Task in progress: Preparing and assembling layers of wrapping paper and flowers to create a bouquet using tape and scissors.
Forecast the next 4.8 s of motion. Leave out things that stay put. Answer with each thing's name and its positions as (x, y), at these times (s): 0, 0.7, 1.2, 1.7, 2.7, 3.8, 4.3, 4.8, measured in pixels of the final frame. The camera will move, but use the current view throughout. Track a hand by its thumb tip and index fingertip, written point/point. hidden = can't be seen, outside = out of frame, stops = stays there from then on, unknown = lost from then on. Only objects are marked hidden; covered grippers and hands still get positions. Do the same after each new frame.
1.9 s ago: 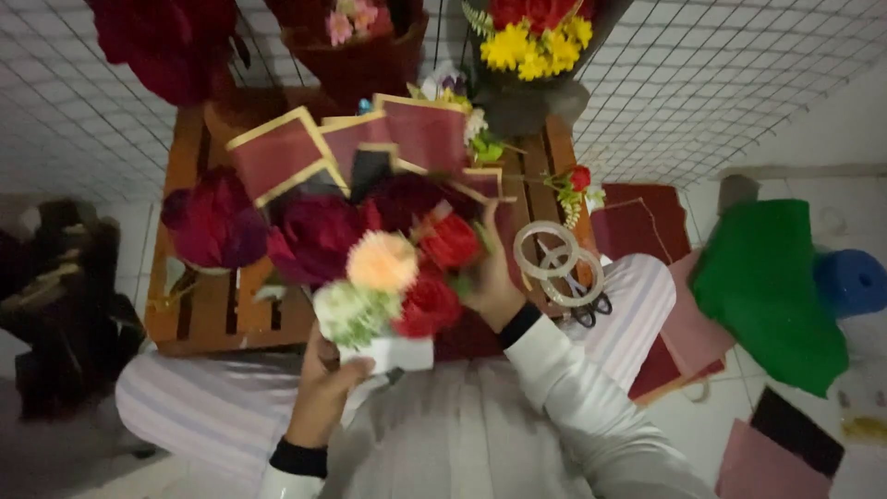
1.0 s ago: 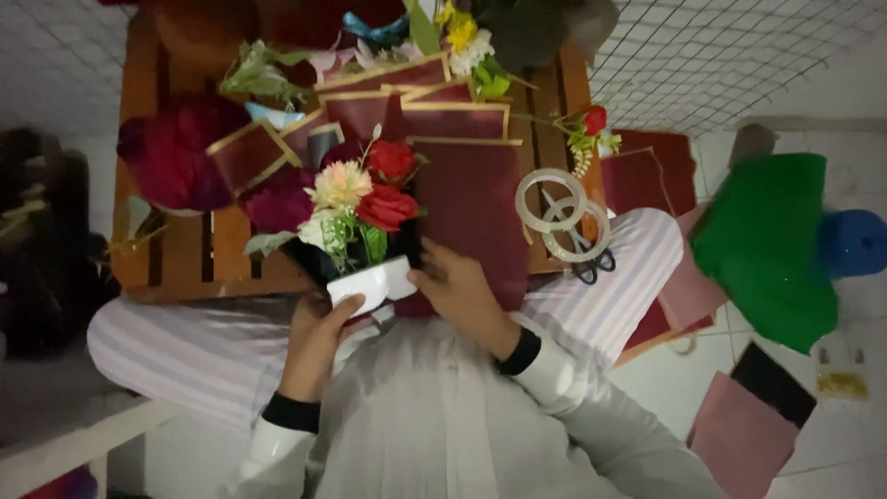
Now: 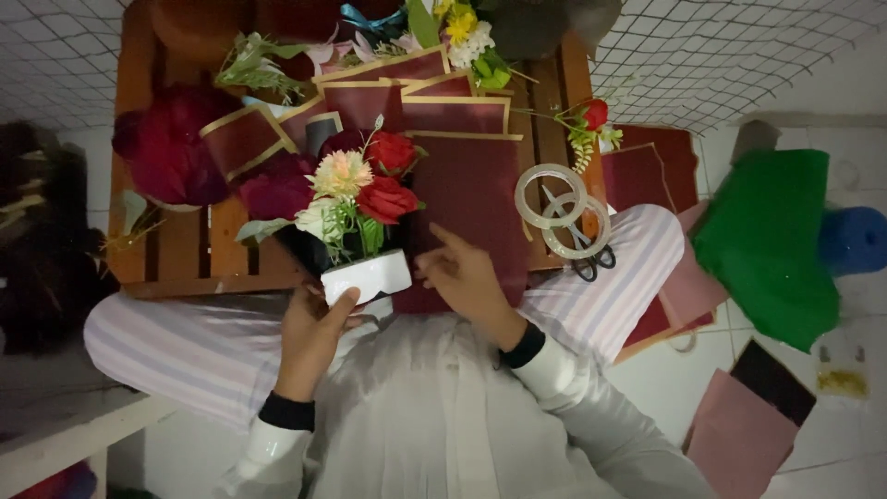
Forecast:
clear tape roll: (575, 226) (575, 226) (584, 221) (586, 241) (478, 274) (447, 295) (456, 294) (451, 284)
left hand: (359, 287)/(335, 288) (340, 283)/(309, 293) (376, 289)/(373, 297) (491, 277)/(487, 265) (420, 254)/(437, 273) (396, 297)/(428, 297) (425, 294)/(448, 286) (452, 287)/(449, 305)
right hand: (424, 262)/(431, 229) (483, 247)/(487, 222) (567, 257)/(586, 245) (577, 253)/(586, 246) (530, 272)/(512, 278) (487, 285)/(470, 299) (480, 290)/(490, 297) (472, 263)/(470, 284)

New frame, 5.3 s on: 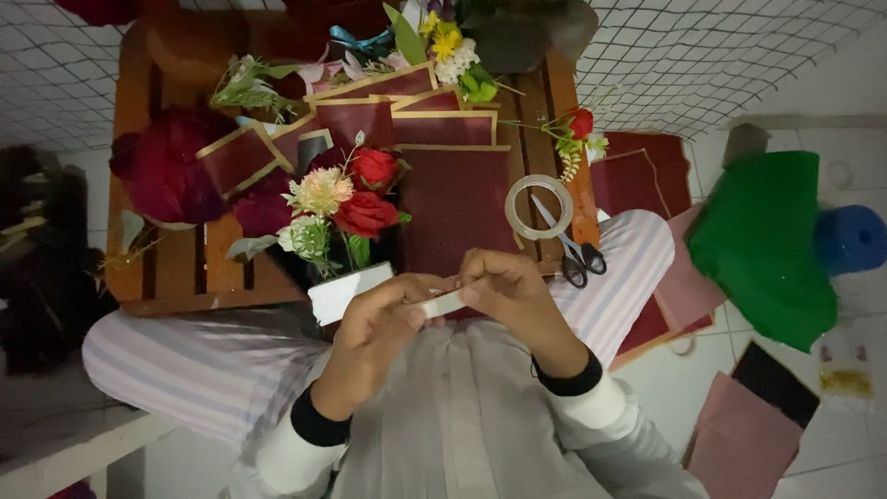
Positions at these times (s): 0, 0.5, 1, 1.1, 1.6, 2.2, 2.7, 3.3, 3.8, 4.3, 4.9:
clear tape roll: (441, 304) (453, 293) (425, 312) (424, 314) (459, 296) (440, 304) (444, 298) (443, 273) (426, 268) (425, 283) (430, 269)
left hand: (426, 309)/(431, 331) (430, 313)/(425, 333) (369, 305)/(384, 336) (364, 309)/(373, 333) (428, 302)/(445, 321) (395, 298)/(406, 330) (406, 291)/(433, 301) (449, 324)/(455, 304) (450, 322)/(451, 295) (444, 338)/(453, 324) (446, 331)/(446, 300)
right hand: (453, 290)/(470, 305) (426, 313)/(450, 303) (474, 304)/(462, 312) (479, 303)/(460, 316) (441, 310)/(473, 316) (476, 296)/(471, 308) (479, 292)/(462, 290) (464, 301)/(462, 254) (461, 316)/(458, 298) (467, 320)/(450, 293) (462, 304)/(468, 262)

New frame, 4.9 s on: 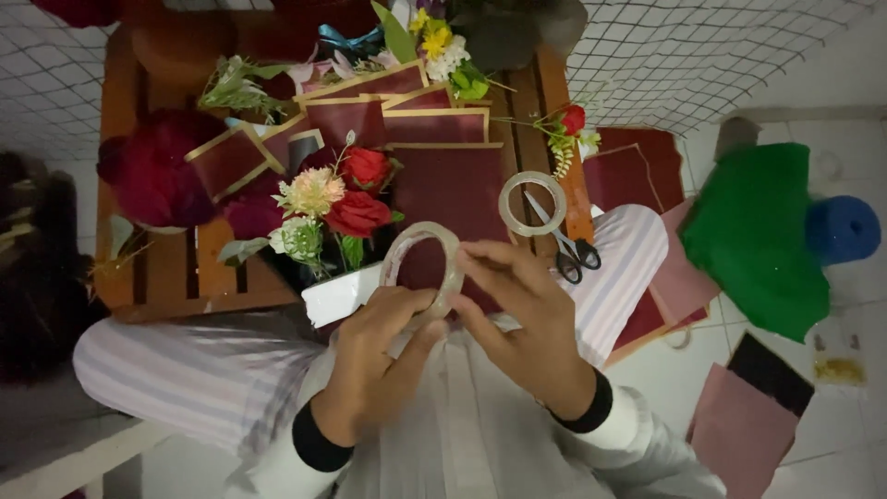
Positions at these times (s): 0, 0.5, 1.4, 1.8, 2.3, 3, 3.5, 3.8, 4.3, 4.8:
clear tape roll: (421, 269) (412, 265) (423, 269) (423, 290) (421, 294) (420, 257) (424, 255) (423, 252) (427, 257) (443, 274)
left hand: (439, 330)/(439, 299) (440, 327)/(435, 297) (441, 334)/(439, 306) (428, 335)/(430, 328) (424, 340)/(417, 342) (440, 312)/(435, 285) (444, 300)/(437, 285) (445, 296)/(437, 282) (442, 303)/(446, 294) (458, 322)/(424, 260)
right hand: (454, 303)/(459, 261) (454, 317)/(446, 299) (461, 300)/(448, 252) (460, 320)/(444, 301) (460, 331)/(448, 309) (460, 253)/(428, 242) (446, 277)/(428, 254) (444, 292)/(428, 265) (459, 254)/(436, 285) (473, 313)/(463, 324)

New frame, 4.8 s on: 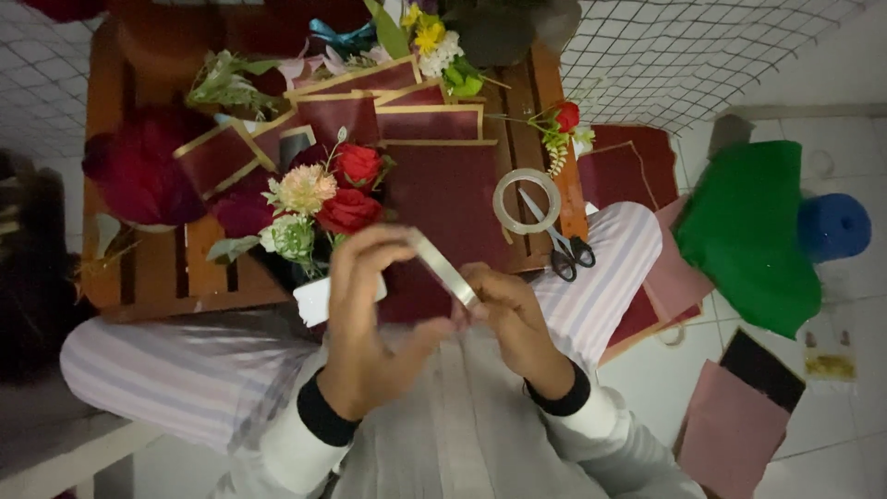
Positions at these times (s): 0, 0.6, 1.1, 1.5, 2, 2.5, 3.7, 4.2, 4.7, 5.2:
clear tape roll: (441, 272) (470, 317) (477, 325) (473, 321) (454, 328) (437, 327) (454, 329) (467, 330) (454, 327) (458, 327)
left hand: (455, 319)/(421, 257) (451, 318)/(435, 340) (443, 332)/(457, 351) (430, 337)/(455, 345) (414, 335)/(438, 343) (425, 325)/(446, 339) (432, 325)/(448, 351) (418, 343)/(444, 361) (436, 334)/(456, 338) (441, 334)/(447, 355)
right hand: (470, 311)/(460, 321) (498, 323)/(494, 338) (523, 321)/(515, 346) (532, 301)/(527, 330) (474, 318)/(484, 347) (435, 328)/(473, 350) (447, 329)/(485, 350) (523, 307)/(518, 336) (459, 318)/(476, 341) (472, 316)/(499, 334)

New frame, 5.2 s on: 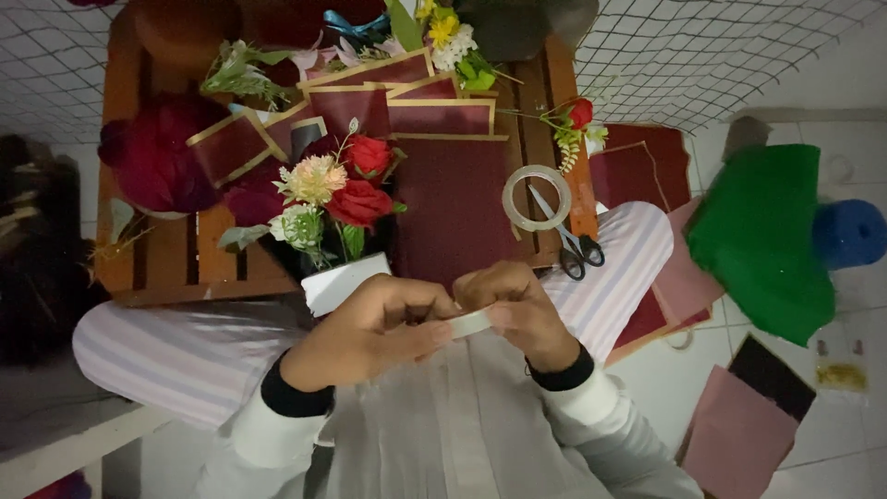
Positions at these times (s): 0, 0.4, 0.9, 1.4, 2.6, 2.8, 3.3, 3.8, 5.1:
clear tape roll: (466, 323) (471, 327) (459, 323) (428, 265) (417, 278) (418, 283) (408, 280) (395, 282) (398, 278)
left hand: (448, 329)/(454, 351) (436, 341)/(451, 346) (445, 339)/(445, 343) (431, 315)/(441, 282) (443, 323)/(436, 280) (441, 323)/(439, 285) (434, 318)/(428, 279) (425, 318)/(416, 279) (430, 303)/(396, 243)
right hand: (480, 313)/(506, 331) (510, 310)/(520, 334) (486, 315)/(495, 336) (469, 308)/(463, 272) (451, 300)/(444, 282) (458, 309)/(453, 304) (446, 298)/(440, 284) (432, 304)/(427, 283) (450, 290)/(438, 283)

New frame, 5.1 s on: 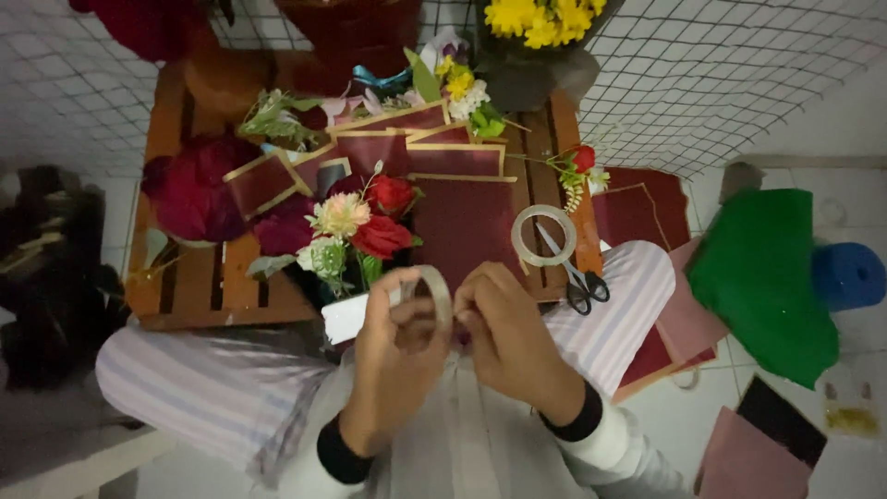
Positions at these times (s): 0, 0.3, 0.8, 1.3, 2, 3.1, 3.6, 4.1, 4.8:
clear tape roll: (420, 308) (446, 326) (457, 345) (463, 361) (446, 382) (442, 396) (440, 397) (447, 393) (484, 382)
black-handled scissors: (574, 272) (574, 272) (574, 272) (574, 272) (602, 290) (533, 372) (522, 363) (578, 276) (552, 250)
left hand: (448, 332)/(418, 276) (459, 318)/(463, 288) (457, 320)/(461, 300) (466, 294)/(473, 302) (465, 365)/(453, 323) (463, 376)/(457, 326) (462, 374)/(457, 319) (459, 393)/(439, 291) (488, 411)/(500, 345)
right hand: (469, 319)/(459, 312) (477, 299)/(469, 293) (477, 291)/(469, 282) (559, 299)/(568, 269) (607, 319)/(603, 289) (570, 397)/(540, 366) (557, 381)/(523, 357) (601, 303)/(609, 273) (503, 415)/(495, 312)

